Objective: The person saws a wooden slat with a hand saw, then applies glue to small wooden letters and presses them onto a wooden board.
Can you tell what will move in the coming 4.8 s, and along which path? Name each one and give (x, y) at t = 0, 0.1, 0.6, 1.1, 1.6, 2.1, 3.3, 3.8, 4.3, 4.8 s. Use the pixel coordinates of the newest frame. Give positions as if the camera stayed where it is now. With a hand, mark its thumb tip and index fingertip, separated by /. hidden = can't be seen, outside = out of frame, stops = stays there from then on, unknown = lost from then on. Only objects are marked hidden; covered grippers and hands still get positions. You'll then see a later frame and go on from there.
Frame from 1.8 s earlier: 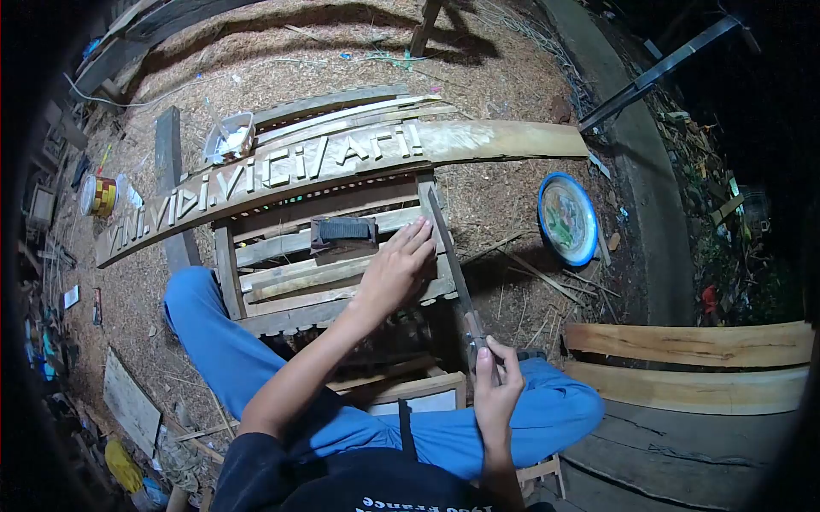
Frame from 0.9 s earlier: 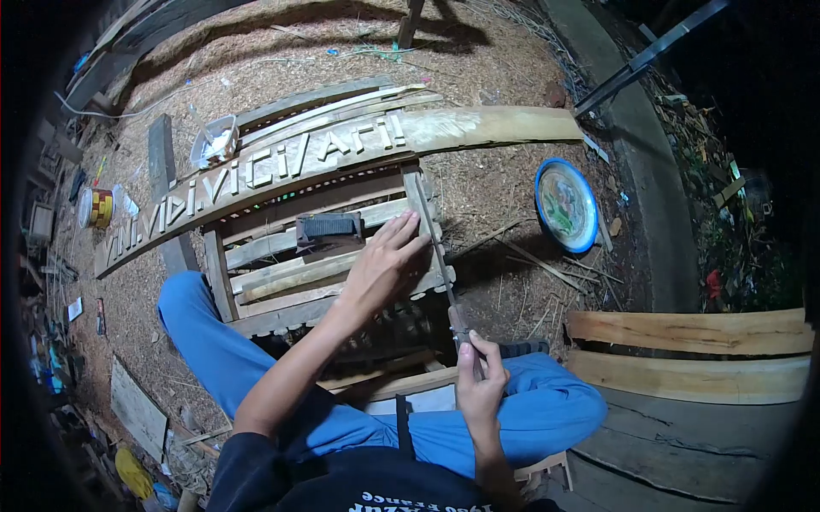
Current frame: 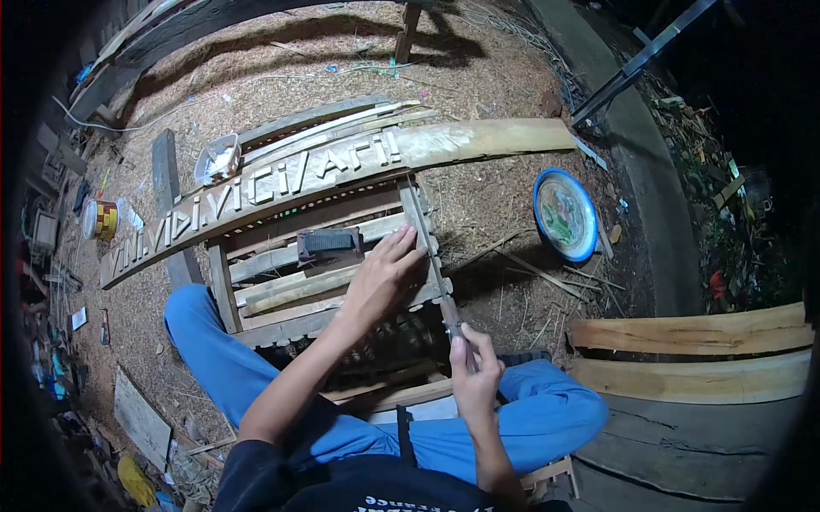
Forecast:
hand saw with long narrow blade: (438, 275) (442, 286) (440, 275) (441, 283) (445, 289) (439, 271) (444, 283) (443, 279) (440, 273) (449, 296)
right hand: (455, 345)/(462, 330) (458, 352)/(465, 337) (461, 341)/(466, 327) (461, 346)/(466, 332) (465, 356)/(469, 344) (463, 337)/(466, 325) (465, 346)/(468, 334) (462, 340)/(466, 328) (460, 334)/(466, 321) (473, 360)/(475, 348)

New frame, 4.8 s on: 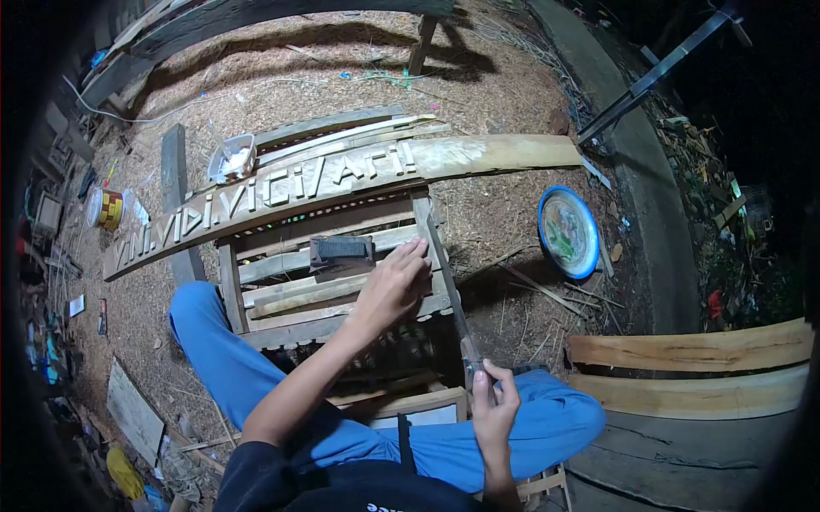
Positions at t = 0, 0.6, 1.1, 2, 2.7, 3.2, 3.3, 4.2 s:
hand saw with long narrow blade: (457, 307) (446, 286) (457, 308) (450, 284) (450, 285) (455, 304) (455, 304) (449, 290)
right hand: (479, 370)/(481, 358) (467, 346)/(471, 334) (474, 367)/(476, 356) (462, 344)/(470, 331) (464, 349)/(471, 336) (467, 359)/(472, 346) (468, 361)/(473, 348) (463, 351)/(468, 338)

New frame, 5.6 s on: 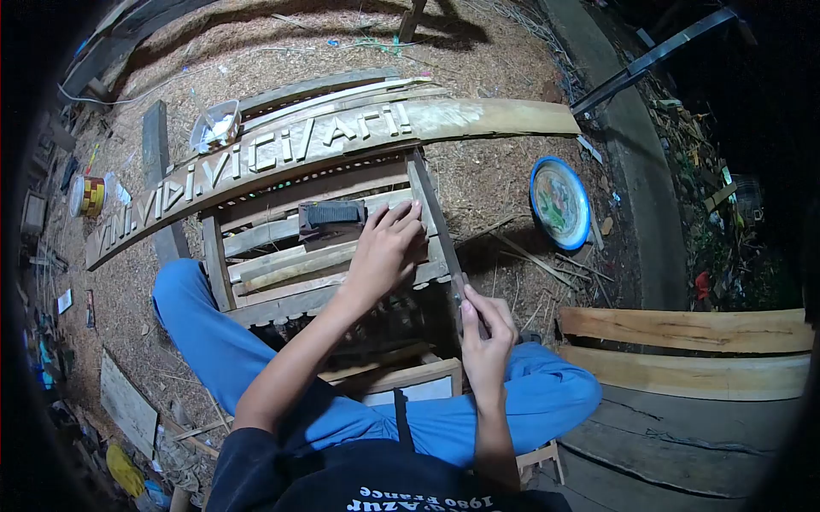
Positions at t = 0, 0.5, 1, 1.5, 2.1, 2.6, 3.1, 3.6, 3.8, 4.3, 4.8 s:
hand saw with long narrow blade: (448, 252) (457, 275) (455, 268) (453, 262) (456, 271) (454, 262) (457, 277) (452, 256) (462, 286) stops
left hand: (417, 249)/(417, 227) (411, 248)/(416, 223) (416, 240)/(418, 223) (420, 237)/(416, 224) (420, 234)/(423, 204) (416, 240)/(424, 209) (417, 243)/(413, 229) (420, 238)/(415, 227) (419, 235)/(416, 221) (423, 235)/(419, 209) (423, 235)/(419, 217)
right hand: (467, 303)/(468, 287) (476, 330)/(477, 313) (475, 320)/(476, 305) (473, 313)/(475, 297) (475, 318)/(478, 302) (473, 312)/(475, 297) (477, 328)/(479, 313) (470, 313)/(472, 298) (482, 336)/(484, 323) stops

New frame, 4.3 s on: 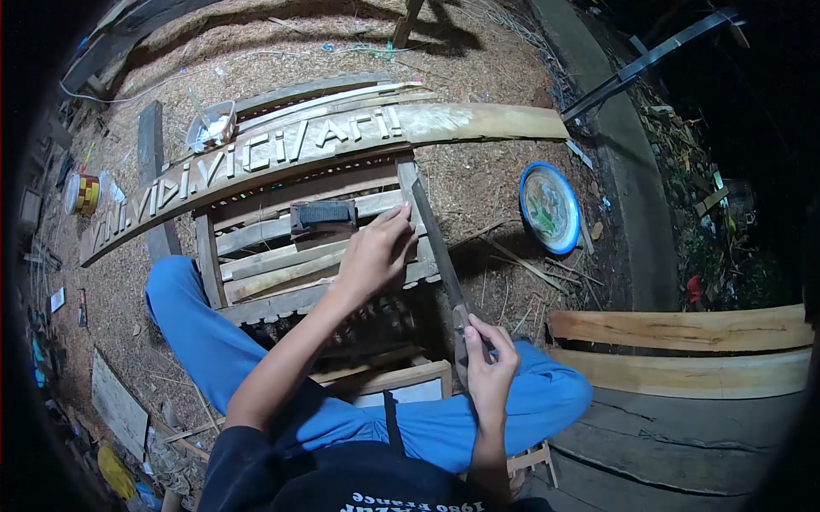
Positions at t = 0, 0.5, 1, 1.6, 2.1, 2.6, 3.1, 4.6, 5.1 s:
hand saw with long narrow blade: (450, 279) (450, 282) (436, 258) (446, 274) (440, 255) (444, 265) (451, 280) (452, 282) (442, 258)
left hand: (412, 236)/(409, 210) (412, 235)/(408, 217) (413, 239)/(405, 226) (413, 238)/(407, 218) (410, 239)/(409, 206) (411, 239)/(411, 204) (411, 241)/(406, 229) (409, 240)/(410, 213) (405, 249)/(409, 205)
right hand: (470, 329)/(471, 317) (468, 331)/(470, 316) (455, 309)/(457, 293) (469, 323)/(471, 310) (458, 304)/(461, 291) (465, 317)/(468, 302) (472, 329)/(475, 314) (472, 332)/(474, 319) (459, 306)/(462, 291)

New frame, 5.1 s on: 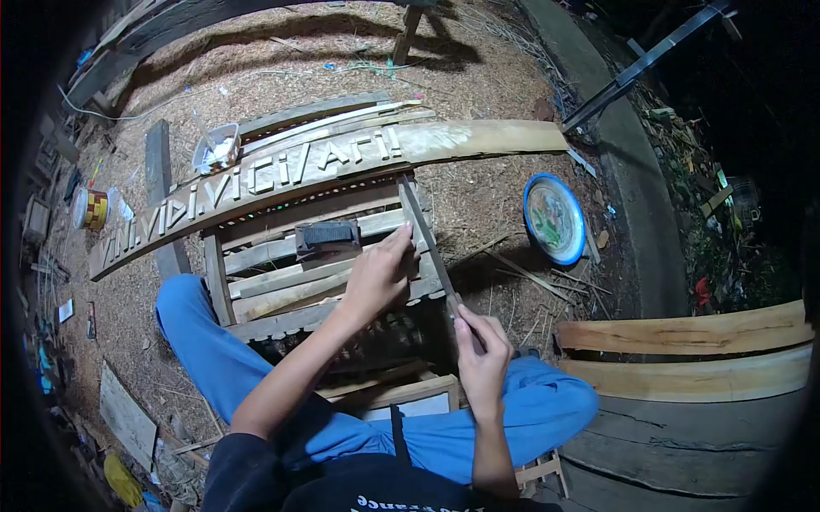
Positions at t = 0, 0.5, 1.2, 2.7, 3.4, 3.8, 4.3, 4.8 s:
hand saw with long narrow blade: (443, 275) (455, 298) (452, 287) (457, 287) (455, 291) (460, 294) (459, 297) (448, 279)
right hand: (461, 321)/(463, 307) (476, 348)/(479, 334) (477, 331)/(478, 318) (475, 328)/(478, 315) (476, 337)/(479, 325) (484, 337)/(486, 325) (484, 342)/(485, 330) (466, 324)/(470, 309)

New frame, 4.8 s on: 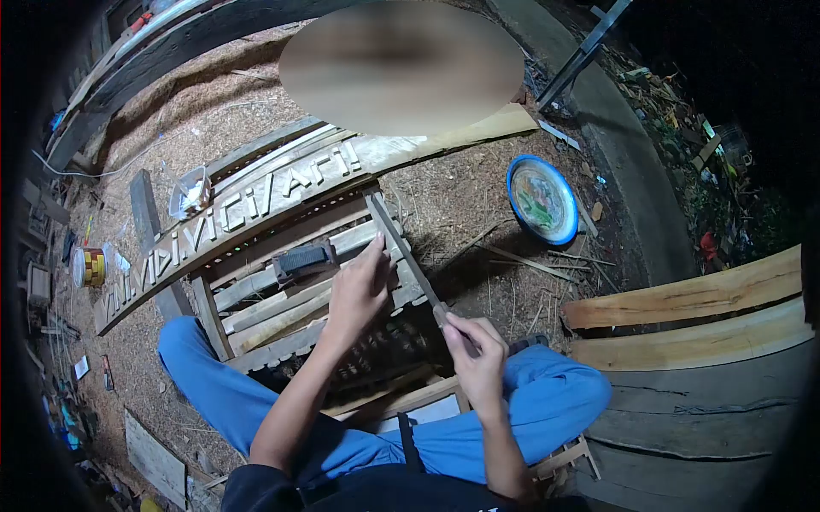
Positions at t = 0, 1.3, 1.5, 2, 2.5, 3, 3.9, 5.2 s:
hand saw with long narrow blade: (424, 284) (429, 288) (426, 284) (412, 272) (429, 291) (436, 305) stops
left hand: (389, 268)/(383, 234) (380, 259)/(376, 238) (384, 259)/(377, 249) stops
right hand: (450, 327)/(452, 311) (459, 331)/(466, 317) (452, 329)/(460, 315) (438, 313)/(442, 302) (460, 337)/(465, 327) stops

